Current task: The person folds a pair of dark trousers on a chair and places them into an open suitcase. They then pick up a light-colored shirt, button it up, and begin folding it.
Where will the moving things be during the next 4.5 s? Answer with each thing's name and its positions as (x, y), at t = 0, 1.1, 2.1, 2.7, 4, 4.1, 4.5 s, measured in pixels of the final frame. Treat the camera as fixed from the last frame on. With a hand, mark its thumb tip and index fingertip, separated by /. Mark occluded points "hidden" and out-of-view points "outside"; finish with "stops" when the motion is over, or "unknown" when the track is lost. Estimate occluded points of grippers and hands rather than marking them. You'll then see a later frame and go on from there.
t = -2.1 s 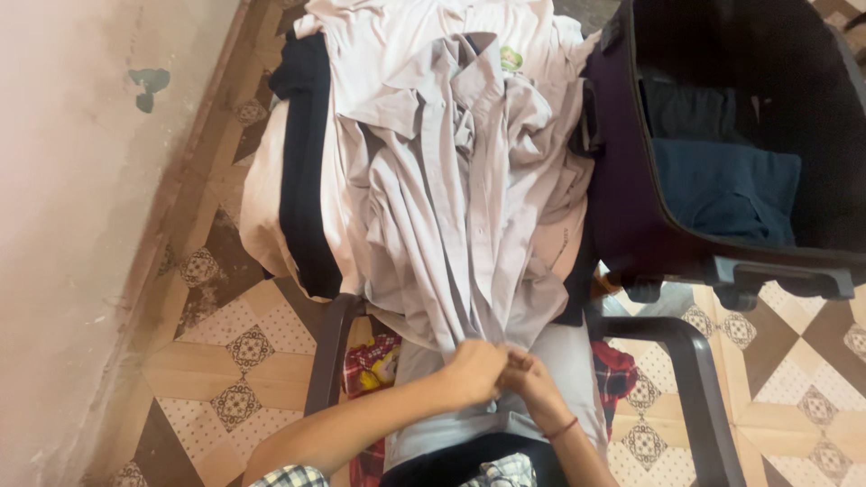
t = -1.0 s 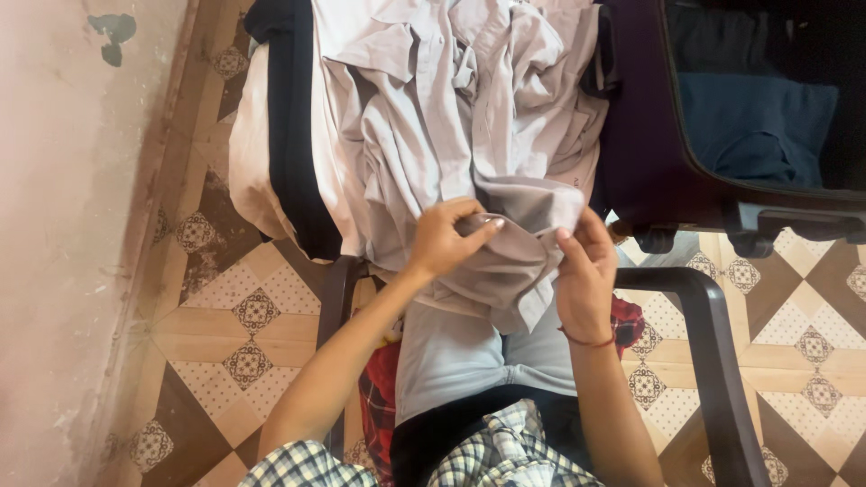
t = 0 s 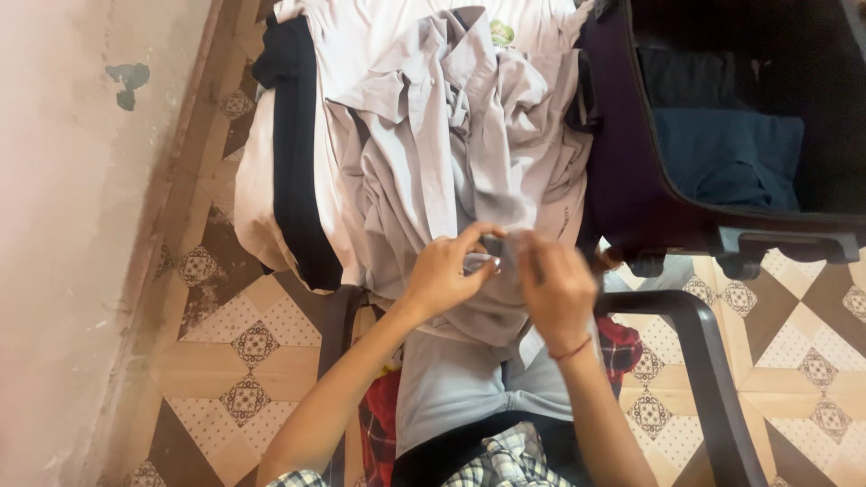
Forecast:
left hand: (496, 262)/(496, 232) (500, 258)/(499, 223) (485, 290)/(496, 269) (490, 278)/(490, 263) (475, 251)/(458, 243) (465, 280)/(444, 270) (453, 269)/(447, 257)
right hand: (526, 246)/(533, 239) (496, 274)/(512, 251) (496, 295)/(497, 287) (502, 275)/(508, 267) (514, 301)/(524, 266) (496, 321)/(500, 281) (491, 268)/(498, 257)

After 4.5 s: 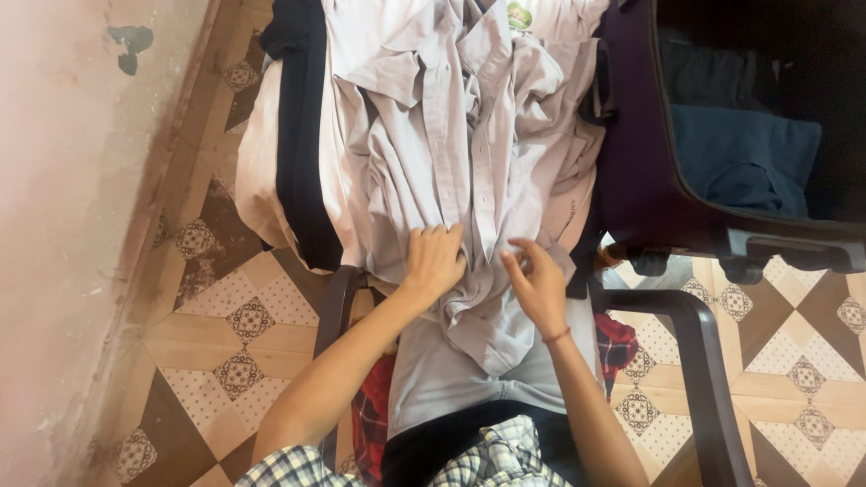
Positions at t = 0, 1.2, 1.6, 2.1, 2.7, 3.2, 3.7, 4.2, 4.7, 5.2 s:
left hand: (461, 256)/(455, 243) (487, 226)/(484, 220) (488, 225)/(485, 220) (484, 225)/(479, 226) (469, 216)/(479, 226) (474, 218)/(477, 226) (484, 220)/(467, 183) (485, 220)/(463, 172) (488, 221)/(451, 170) (496, 232)/(482, 185)
right hand: (500, 257)/(508, 247) (494, 241)/(498, 232) (498, 242)/(499, 233) (500, 250)/(496, 232) (486, 231)/(492, 227) (480, 239)/(487, 230) (481, 244)/(488, 234) (481, 242)/(492, 233) (485, 244)/(498, 234) (497, 249)/(501, 244)

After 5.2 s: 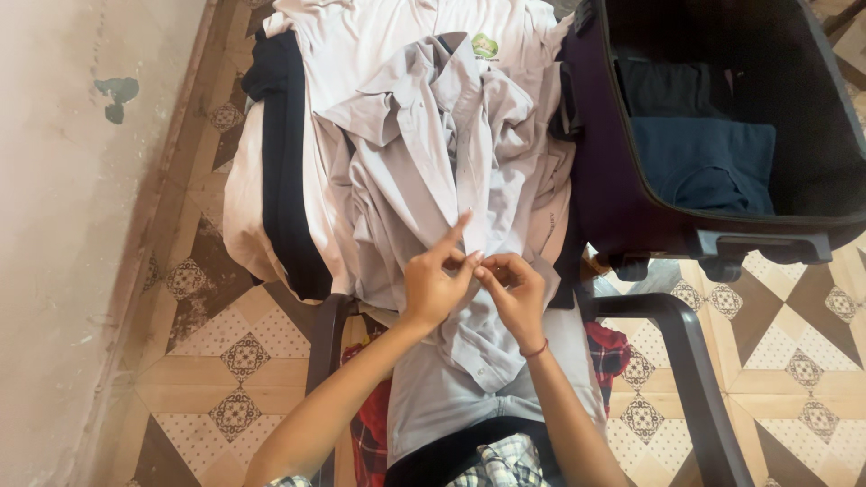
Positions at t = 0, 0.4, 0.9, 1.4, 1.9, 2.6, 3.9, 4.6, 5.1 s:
light grey button-up shirt: (456, 192) (456, 193) (457, 210) (455, 220) (456, 217) (456, 220) (461, 222) (451, 224) (452, 224)
left hand: (475, 255)/(458, 211) (477, 257)/(470, 226) (477, 341)/(477, 331) (432, 294)/(432, 288) (471, 285)/(465, 279) (464, 288)/(462, 282) (478, 280)/(474, 270) (483, 275)/(476, 269) (490, 272)/(487, 270)
right hand: (478, 270)/(482, 265) (484, 268)/(479, 268) (482, 343)/(476, 348) (493, 314)/(496, 309) (482, 291)/(488, 278) (482, 289)/(483, 286) (482, 292)/(482, 295) (494, 283)/(502, 282) (504, 282)/(502, 279)

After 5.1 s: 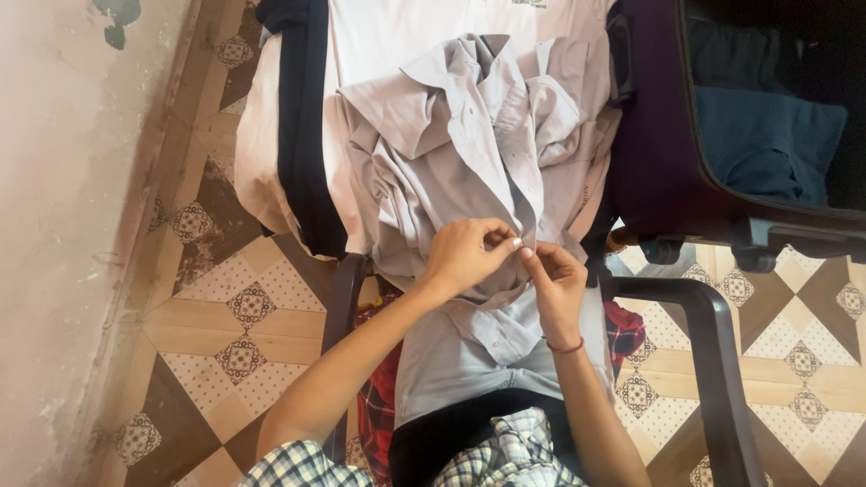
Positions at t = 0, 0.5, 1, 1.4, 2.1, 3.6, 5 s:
light grey button-up shirt: (478, 185) (477, 186) (475, 187) (473, 183) (476, 184) (470, 208) (475, 211)
left hand: (517, 241)/(512, 238) (506, 242)/(505, 238) (507, 230)/(516, 242) (508, 228)/(512, 245) (513, 225)/(501, 241) (471, 281)/(453, 266) (508, 230)/(502, 181)
right hand: (528, 252)/(525, 250) (522, 247)/(523, 241) (521, 244)/(528, 237) (509, 246)/(530, 240) (508, 247)/(513, 238) (520, 264)/(522, 261) (519, 269)/(515, 281)

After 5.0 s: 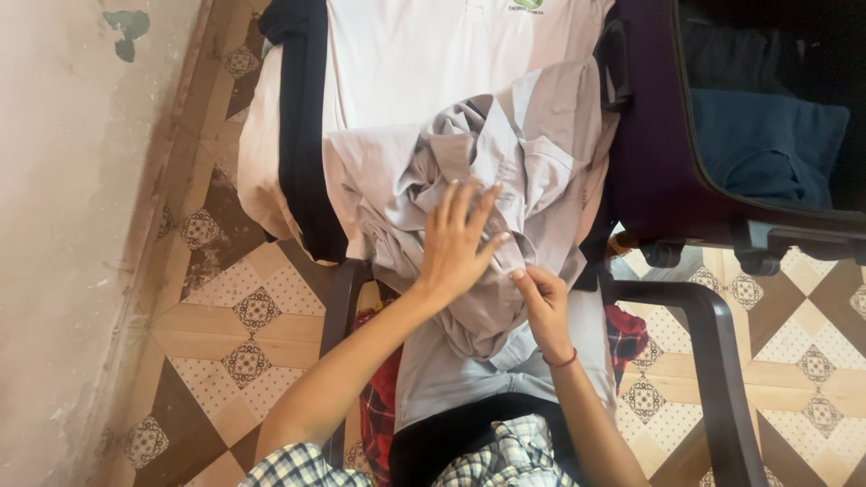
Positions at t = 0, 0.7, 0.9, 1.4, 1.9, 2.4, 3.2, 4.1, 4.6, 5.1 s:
left hand: (505, 235)/(497, 186) (521, 268)/(513, 259) (514, 272)/(515, 263) (522, 273)/(518, 268) (516, 272)/(512, 266) (509, 267)/(504, 263) (514, 259)/(506, 257) (511, 256)/(507, 257) (509, 253)/(513, 264) (505, 243)/(506, 255)
right hand: (517, 274)/(514, 285) (534, 262)/(515, 268) (534, 264)/(517, 271) (545, 259)/(566, 241) (526, 269)/(539, 241) (523, 272)/(525, 246) (534, 262)/(555, 232) (534, 262)/(544, 237) (512, 265)/(535, 244) (504, 265)/(522, 249)

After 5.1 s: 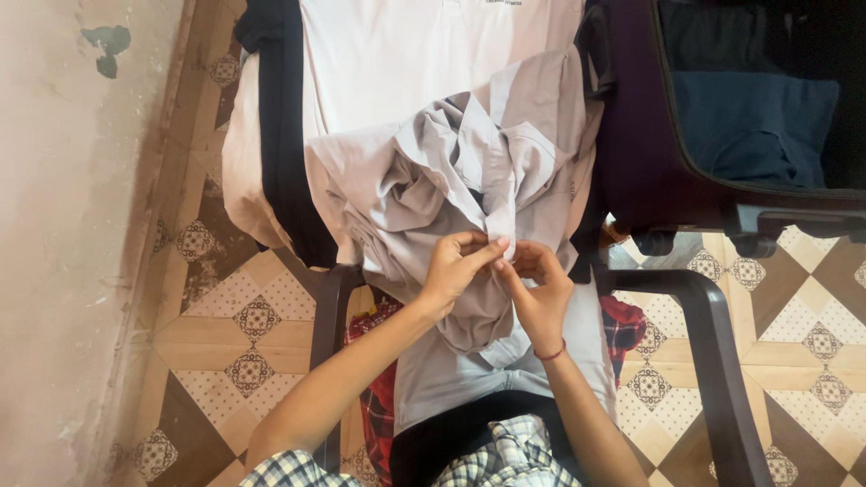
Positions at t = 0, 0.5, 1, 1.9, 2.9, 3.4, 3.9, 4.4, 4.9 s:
light grey button-up shirt: (455, 211) (454, 211) (454, 211) (457, 212) (462, 226) (458, 228) (478, 234) stops
left hand: (499, 240)/(500, 251) (497, 239)/(497, 243) (496, 239)/(475, 216) (509, 254)/(506, 227) (495, 249)/(490, 221) (456, 201)/(455, 210) (410, 170)/(430, 179) (454, 195)/(437, 176) (457, 217)/(455, 184)
right hand: (498, 261)/(516, 245) (497, 263)/(509, 248) (495, 263)/(510, 245) (520, 263)/(519, 261) (500, 257)/(529, 225) (500, 246)/(518, 217) (658, 241)/(658, 219) (619, 249)/(637, 213) (618, 299)/(617, 251)

